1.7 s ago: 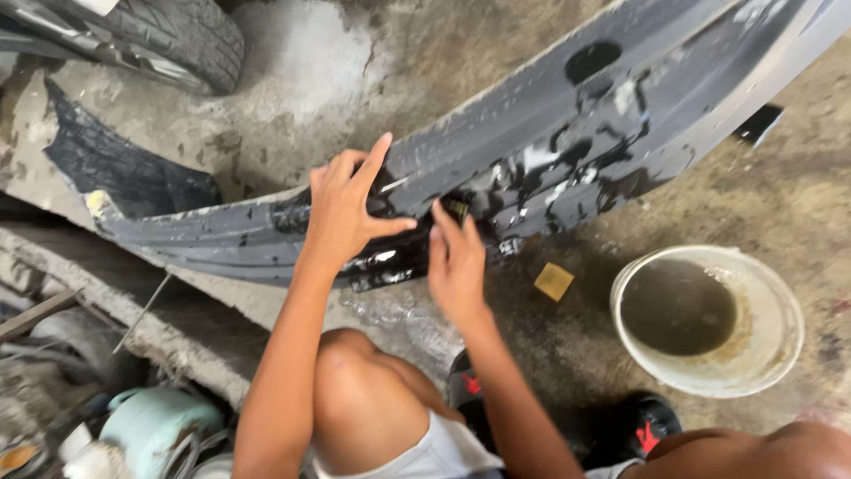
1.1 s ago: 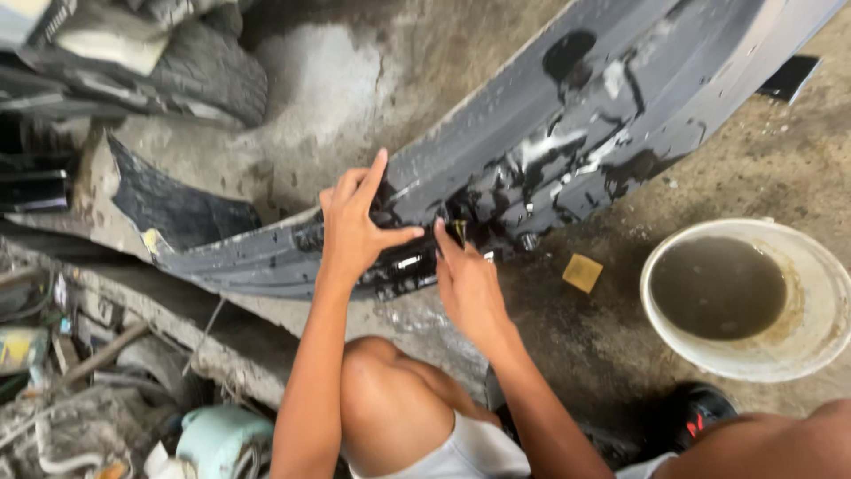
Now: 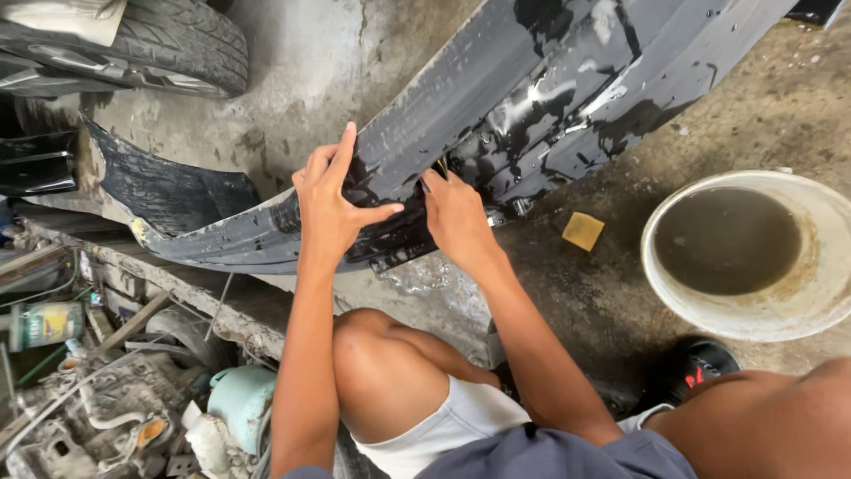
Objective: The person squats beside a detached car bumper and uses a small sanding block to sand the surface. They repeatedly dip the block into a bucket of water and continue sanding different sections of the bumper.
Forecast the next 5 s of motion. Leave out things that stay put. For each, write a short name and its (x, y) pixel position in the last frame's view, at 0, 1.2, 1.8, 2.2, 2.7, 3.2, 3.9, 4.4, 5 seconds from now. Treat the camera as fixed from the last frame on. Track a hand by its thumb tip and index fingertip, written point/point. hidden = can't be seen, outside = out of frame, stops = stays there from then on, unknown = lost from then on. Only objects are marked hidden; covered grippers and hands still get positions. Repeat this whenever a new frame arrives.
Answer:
black and yellow sanding block: (440, 169) (455, 185) (448, 164) (439, 202) (449, 209) (452, 204) (452, 186) (442, 175) (446, 170)
left hand: (401, 210)/(349, 123) (406, 209)/(356, 121) (406, 207)/(355, 117) (410, 213)/(357, 122) (399, 183)/(356, 118) (396, 170)/(362, 117) stops
right hand: (432, 204)/(419, 182) (447, 206)/(438, 170) (432, 190)/(427, 165) (430, 223)/(432, 189) (439, 225)/(440, 189) (434, 220)/(434, 181) (446, 213)/(439, 168) (435, 212)/(424, 167) (428, 202)/(419, 175)

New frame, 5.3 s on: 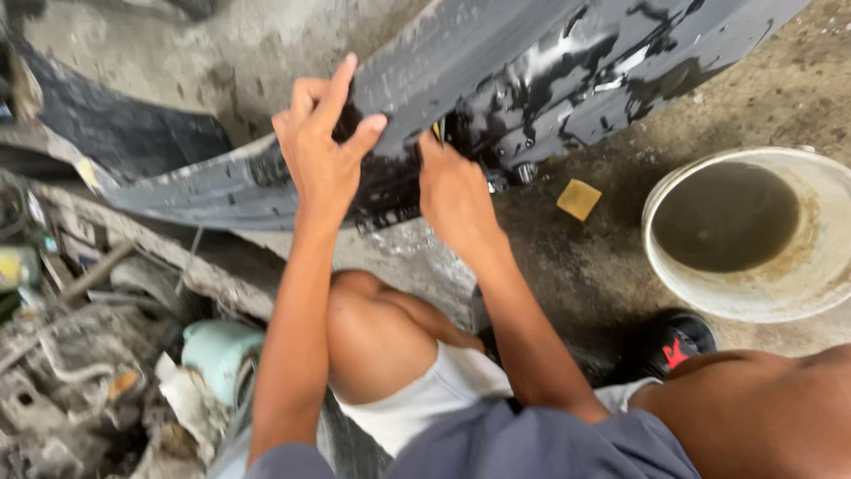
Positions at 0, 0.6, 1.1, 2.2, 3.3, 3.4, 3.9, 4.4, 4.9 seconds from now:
black and yellow sanding block: (437, 133) (438, 132) (437, 139) (437, 131) (469, 130) (452, 125) (452, 155) (451, 141) (454, 154)
left hand: (392, 122)/(353, 66) (392, 122)/(355, 66) (390, 121)/(350, 64) (389, 118)/(351, 60) (390, 114)/(351, 63) (394, 119)/(352, 64) (397, 117)/(355, 62) (398, 98)/(355, 48) (405, 108)/(366, 55)
right hand: (432, 181)/(425, 140) (437, 173)/(428, 160) (437, 178)/(426, 133) (446, 181)/(430, 131) (458, 152)/(450, 123) (435, 156)/(435, 126) (444, 173)/(443, 129) (428, 186)/(440, 133) (431, 193)/(446, 142)

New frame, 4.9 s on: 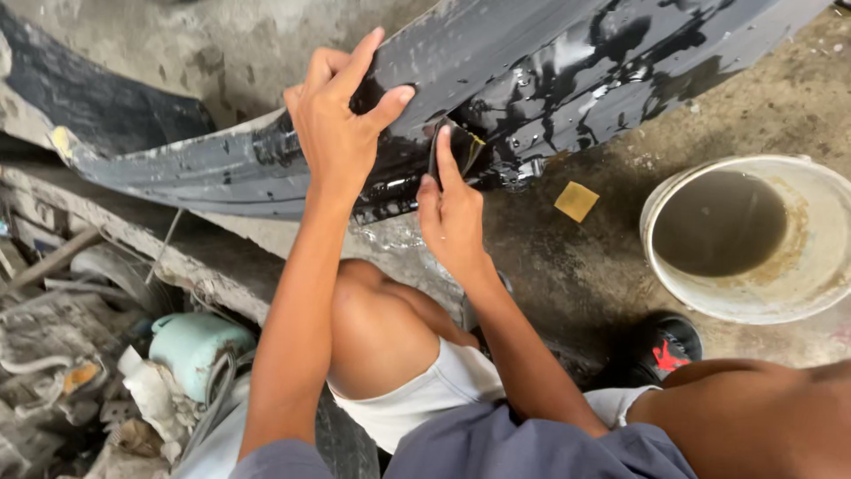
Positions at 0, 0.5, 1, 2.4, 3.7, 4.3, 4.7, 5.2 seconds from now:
black and yellow sanding block: (459, 146) (449, 150) (463, 149) (449, 150) (454, 115) (458, 118) (447, 146) (456, 120)
right hand: (432, 185)/(451, 133) (425, 158)/(446, 134) (443, 162)/(444, 137) (439, 188)/(456, 123) (435, 171)/(439, 116) (443, 158)/(443, 132) (445, 171)/(458, 115) (440, 175)/(452, 121)

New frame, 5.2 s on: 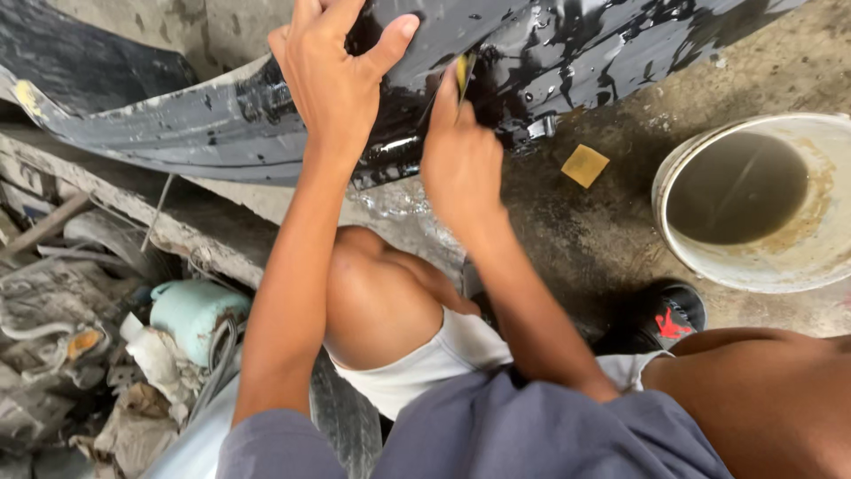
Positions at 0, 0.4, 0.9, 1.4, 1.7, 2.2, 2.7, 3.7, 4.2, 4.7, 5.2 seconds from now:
black and yellow sanding block: (460, 75) (461, 92) (461, 67) (452, 83) (454, 81) (452, 84) (451, 80) (450, 70) (496, 89) (460, 84) (496, 143)
left hand: (416, 26)/outside (417, 31)/outside (415, 22)/outside (412, 29)/outside (414, 25)/outside (412, 28)/outside (407, 28)/outside (403, 22)/outside (408, 27)/outside (392, 22)/outside (388, 24)/outside
right hand: (441, 137)/(456, 75) (445, 141)/(468, 73) (439, 130)/(438, 74) (447, 122)/(459, 55) (449, 127)/(456, 64) (451, 126)/(459, 62) (440, 105)/(442, 101) (463, 123)/(440, 72) (501, 150)/(467, 106) (449, 128)/(445, 64) (495, 159)/(474, 135)

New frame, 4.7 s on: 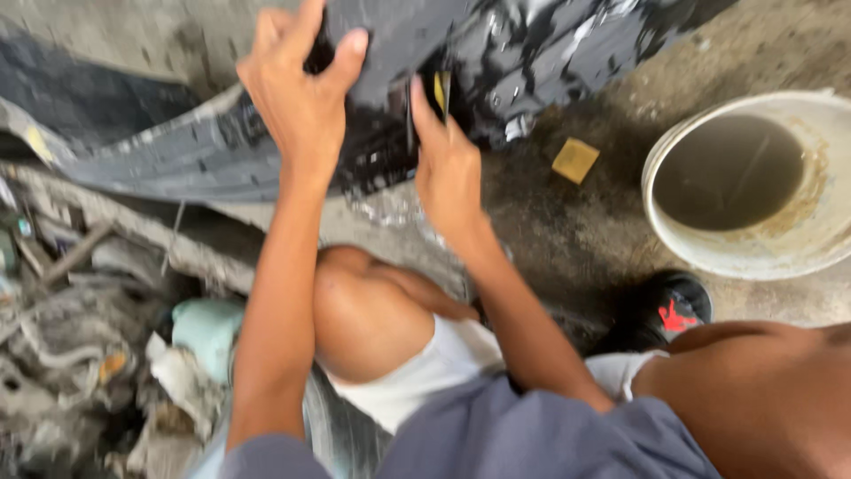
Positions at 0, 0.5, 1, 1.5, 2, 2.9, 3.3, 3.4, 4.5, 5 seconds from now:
black and yellow sanding block: (437, 93) (481, 147) (740, 136) (728, 187) (447, 95) (429, 83) (444, 89) (436, 91) (437, 94) (443, 82)
left hand: (364, 40)/outside (360, 43)/outside (361, 76)/(326, 11) (388, 62)/(350, 17) (375, 40)/(342, 7) (356, 51)/(310, 9) (363, 56)/(320, 4) (369, 58)/(325, 5) (370, 47)/(324, 4) (364, 50)/outside
right hand: (432, 136)/(419, 75) (482, 162)/(459, 141) (732, 150)/(710, 140) (706, 223)/(703, 220) (409, 114)/(431, 81) (409, 108)/(398, 75) (421, 120)/(417, 89) (417, 115)/(417, 92) (420, 119)/(408, 89) (419, 103)/(414, 70)

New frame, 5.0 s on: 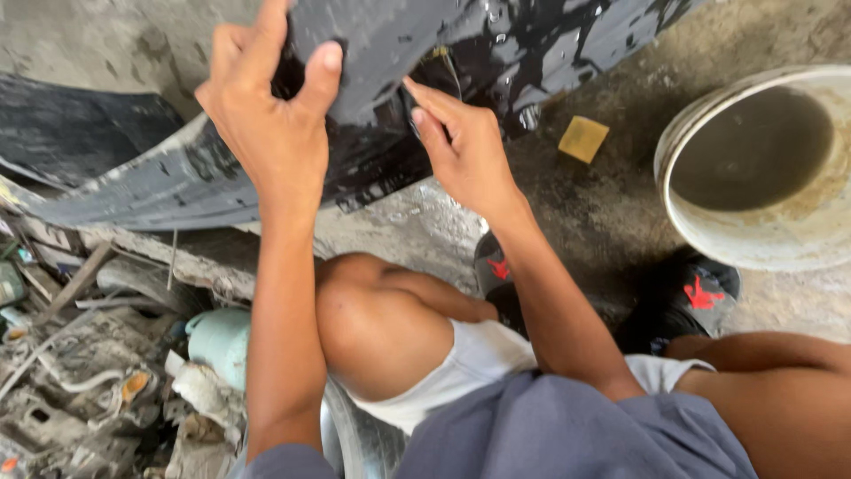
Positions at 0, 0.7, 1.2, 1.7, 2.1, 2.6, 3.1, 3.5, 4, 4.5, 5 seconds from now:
black and yellow sanding block: (435, 77) (436, 72) (432, 73) (429, 79) (437, 72) (434, 70) (433, 77) (432, 102) (439, 114) (438, 116) (432, 118)
left hand: (343, 53)/(284, 1) (339, 52)/outside (346, 51)/(288, 5) (345, 53)/(285, 7) (340, 51)/(285, 4) (343, 47)/outside (336, 50)/(282, 6) (332, 46)/(276, 7) (326, 56)/(283, 13) (335, 50)/outside (332, 49)/(279, 0)
right hand: (411, 104)/(401, 68) (417, 107)/(406, 75) (423, 113)/(404, 74) (410, 115)/(403, 107) (420, 105)/(408, 74) (425, 111)/(403, 76) (421, 123)/(407, 77) (407, 129)/(403, 86) (400, 142)/(403, 101) (407, 143)/(406, 106) (409, 142)/(407, 103)

